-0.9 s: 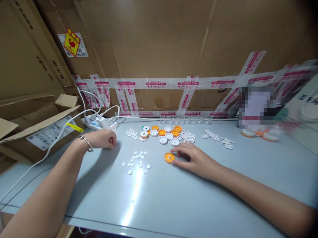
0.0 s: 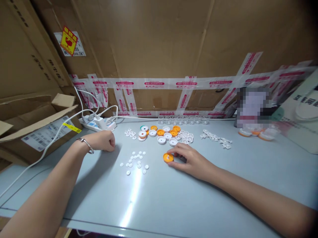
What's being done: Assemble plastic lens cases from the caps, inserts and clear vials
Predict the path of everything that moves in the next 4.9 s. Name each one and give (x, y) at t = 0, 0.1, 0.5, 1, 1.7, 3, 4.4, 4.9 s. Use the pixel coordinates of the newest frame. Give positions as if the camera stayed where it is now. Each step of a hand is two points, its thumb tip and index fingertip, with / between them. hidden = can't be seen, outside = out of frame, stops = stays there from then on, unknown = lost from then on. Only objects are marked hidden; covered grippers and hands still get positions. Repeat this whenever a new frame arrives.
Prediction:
left hand: (111, 148)/(110, 151) (111, 147)/(110, 149) (142, 142)/(142, 144) (166, 158)/(164, 159) (167, 160)/(166, 160) (160, 160)/(165, 161) (162, 160)/(168, 159) (160, 157)/(165, 157)

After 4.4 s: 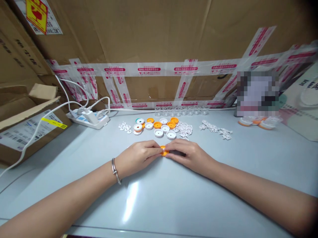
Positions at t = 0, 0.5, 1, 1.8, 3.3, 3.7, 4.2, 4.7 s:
small white gear disc: hidden hidden hidden (131, 148) (161, 151) stops
left hand: (159, 155)/(166, 154) (156, 153)/(162, 152) (124, 145)/(128, 145) (132, 150)/(133, 148) (158, 153)/(160, 154) (156, 152)/(162, 152) (146, 166)/(146, 162) (149, 152)/(151, 152)
right hand: (168, 155)/(163, 152) (168, 156)/(164, 152) (169, 157)/(162, 143) (169, 156)/(161, 144) (167, 156)/(162, 146) (167, 156)/(161, 147) (168, 156)/(161, 150) (169, 154)/(164, 144)

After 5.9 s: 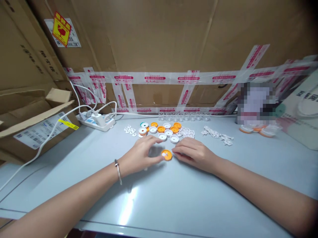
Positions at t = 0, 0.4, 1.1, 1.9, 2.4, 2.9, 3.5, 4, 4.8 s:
white round cap insert: (162, 137) (162, 137) (162, 137) (162, 137) (160, 140) (167, 148) (169, 144) (167, 146) (167, 148)
left hand: (165, 157)/(165, 144) (168, 160)/(167, 152) (169, 160)/(168, 153) (144, 130)/(143, 128) (158, 144)/(159, 143) (168, 144)/(165, 147) (166, 145)/(168, 143) (165, 148)/(166, 146) (163, 148)/(165, 149)
right hand: (177, 154)/(173, 154) (174, 157)/(169, 155) (174, 158)/(169, 158) (180, 149)/(175, 148) (179, 142)/(174, 141) (174, 146)/(169, 144) (173, 144)/(174, 146) (170, 145)/(172, 147) (170, 163)/(171, 141)

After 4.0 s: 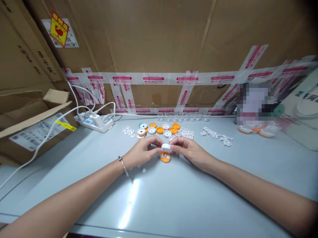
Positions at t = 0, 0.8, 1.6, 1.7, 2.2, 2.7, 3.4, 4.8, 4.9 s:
white round cap insert: (166, 147) (166, 149) (164, 148) (164, 148) (164, 149) (165, 150) (167, 154) (164, 155) (164, 155)
left hand: (163, 149)/(164, 148) (162, 150)/(163, 151) (162, 152)/(163, 152) (162, 154)/(163, 153) (161, 153)/(162, 152) (160, 154)/(163, 153) (166, 159)/(165, 159) (165, 161)/(167, 154) (164, 163)/(168, 156)
right hand: (169, 147)/(170, 149) (168, 165)/(170, 142) (168, 160)/(170, 145) (168, 160)/(170, 145) (167, 160)/(170, 146) (168, 160)/(170, 146) (168, 160)/(169, 145) (171, 161)/(169, 143) (194, 130)/(194, 127)

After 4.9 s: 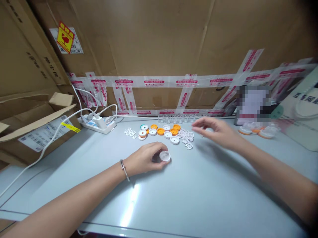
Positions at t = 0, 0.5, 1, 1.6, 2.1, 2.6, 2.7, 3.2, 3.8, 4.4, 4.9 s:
orange plastic cap: (165, 159) (168, 164) stops
white round cap insert: (165, 156) (168, 162) stops
white lens holder stem: hidden (220, 136) (216, 126) (171, 132) (160, 129) (164, 135) (164, 136) (167, 143) (171, 147) (171, 152) (170, 151)
white perforated lens basket: (189, 146) (189, 146) (189, 146) (189, 146) (189, 146) (190, 147) (188, 147) (185, 144) (177, 147) (175, 152) (173, 152)
left hand: (165, 164)/(168, 156) (165, 169)/(171, 161) (171, 173)/(173, 157) (172, 140)/(170, 128) (163, 133)/(163, 134) (167, 140)/(167, 140) (167, 140)/(167, 138) (170, 149)/(169, 146) (174, 155)/(173, 151) (174, 157)/(174, 152) (172, 153)/(172, 148)
right hand: (193, 131)/(193, 129) (219, 134)/(226, 137) (217, 125)/(220, 130) (177, 136)/(182, 143) (198, 120)/(196, 126) (188, 147)/(194, 147) (188, 148)/(194, 148) (184, 145)/(190, 145) (176, 147)/(182, 148) (172, 154)/(169, 162) (171, 158)/(165, 158)

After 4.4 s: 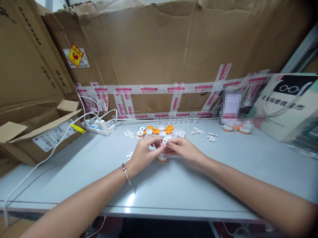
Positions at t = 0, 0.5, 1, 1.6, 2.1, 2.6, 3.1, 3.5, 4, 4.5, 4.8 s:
left hand: (165, 146)/(166, 143) (164, 144)/(165, 141) (163, 143)/(164, 139) (163, 144)/(165, 139) (161, 142)/(164, 138) (159, 142)/(163, 140) (158, 145)/(158, 147) (158, 145)/(158, 147) (157, 145)/(155, 150) (162, 149)/(158, 153) (163, 148)/(159, 151)
right hand: (163, 142)/(162, 150) (163, 146)/(159, 147) (165, 140)/(160, 143) (167, 136)/(168, 137) (168, 136)/(164, 131) (168, 137)/(163, 132) (166, 140)/(163, 136) (166, 139)/(163, 135) (165, 141)/(161, 136) stops

